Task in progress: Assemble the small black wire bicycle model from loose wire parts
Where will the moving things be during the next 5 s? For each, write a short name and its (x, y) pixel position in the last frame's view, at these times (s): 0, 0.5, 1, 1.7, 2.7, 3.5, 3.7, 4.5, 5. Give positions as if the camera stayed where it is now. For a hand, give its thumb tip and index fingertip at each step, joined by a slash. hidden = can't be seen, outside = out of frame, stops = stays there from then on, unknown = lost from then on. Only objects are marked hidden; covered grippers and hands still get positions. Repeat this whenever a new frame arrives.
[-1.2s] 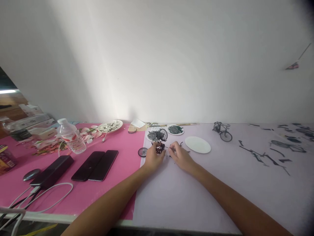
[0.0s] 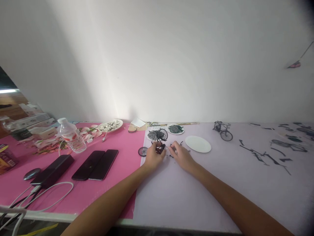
partly assembled black wire bicycle: (160, 143) (160, 143) (160, 142) (166, 144) (160, 142) stops
small screwdriver: (173, 148) (173, 149) hidden hidden (178, 145) (177, 146) (179, 146) hidden hidden

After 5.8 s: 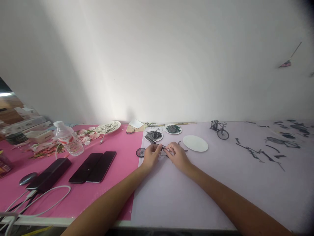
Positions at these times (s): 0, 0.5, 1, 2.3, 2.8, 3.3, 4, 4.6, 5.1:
partly assembled black wire bicycle: (156, 144) (156, 144) (157, 143) (147, 135) (142, 133) (153, 139) (162, 144) stops
left hand: (161, 144)/(161, 148) (165, 147)/(160, 148) (164, 147)/(160, 147) (154, 139)/(150, 138) (149, 136)/(146, 136) (157, 145)/(156, 142) (162, 153)/(162, 149) (163, 153)/(164, 149) (161, 151)/(162, 147)
right hand: (166, 149)/(168, 151) (166, 149)/(168, 151) (166, 150)/(169, 152) (166, 150)/(169, 152) (171, 147)/(174, 150) (170, 155)/(174, 153) (166, 149)/(174, 147) (166, 151)/(166, 146) (168, 147)/(174, 147)

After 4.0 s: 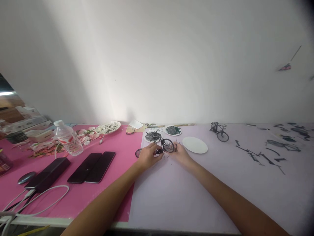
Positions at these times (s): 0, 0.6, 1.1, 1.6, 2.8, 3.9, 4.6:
partly assembled black wire bicycle: (161, 146) (163, 146) (161, 145) (160, 145) (155, 140) (149, 135) (147, 134)
small screwdriver: (177, 145) (177, 145) (177, 145) (176, 145) (182, 151) hidden (182, 160)
left hand: (162, 154)/(161, 150) (162, 154)/(163, 151) (161, 152)/(161, 148) (161, 151)/(161, 147) (157, 147)/(159, 146) (153, 141)/(154, 140) (151, 139)/(150, 139)
right hand: (165, 150)/(173, 148) (165, 152)/(165, 148) (168, 148)/(173, 148) (167, 147)/(175, 148) (174, 141)/(182, 145) (168, 155)/(173, 154) (150, 175)/(151, 168)

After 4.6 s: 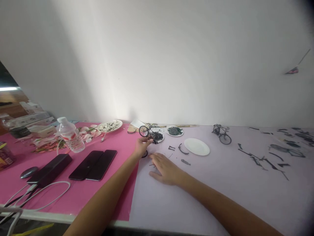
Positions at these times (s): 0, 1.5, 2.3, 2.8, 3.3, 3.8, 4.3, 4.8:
partly assembled black wire bicycle: (149, 134) (150, 135) (155, 138) (157, 139) (162, 143) stops
left hand: (153, 139)/(152, 138) (154, 141)/(152, 140) (158, 144)/(157, 143) (161, 146)/(159, 145) (165, 150)/(165, 147) stops
right hand: (151, 174)/(153, 168) (164, 157)/(166, 160) (163, 157)/(164, 161) (169, 148)/(169, 150) (167, 149)/(169, 151) (168, 149)/(171, 152) (167, 149)/(174, 152) (167, 149)/(175, 151)

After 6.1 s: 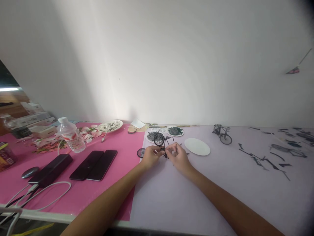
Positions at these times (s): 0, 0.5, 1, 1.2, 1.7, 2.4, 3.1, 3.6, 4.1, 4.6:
left hand: (165, 151)/(165, 148) (164, 150)/(164, 147) (162, 149)/(163, 146) (162, 149)/(163, 146) (161, 150)/(163, 146) (161, 150)/(162, 152) stops
right hand: (167, 149)/(175, 152) (174, 145)/(171, 152) (167, 150)/(163, 147) (166, 150)/(163, 149) (166, 151)/(163, 149) (167, 153)/(166, 151) stops

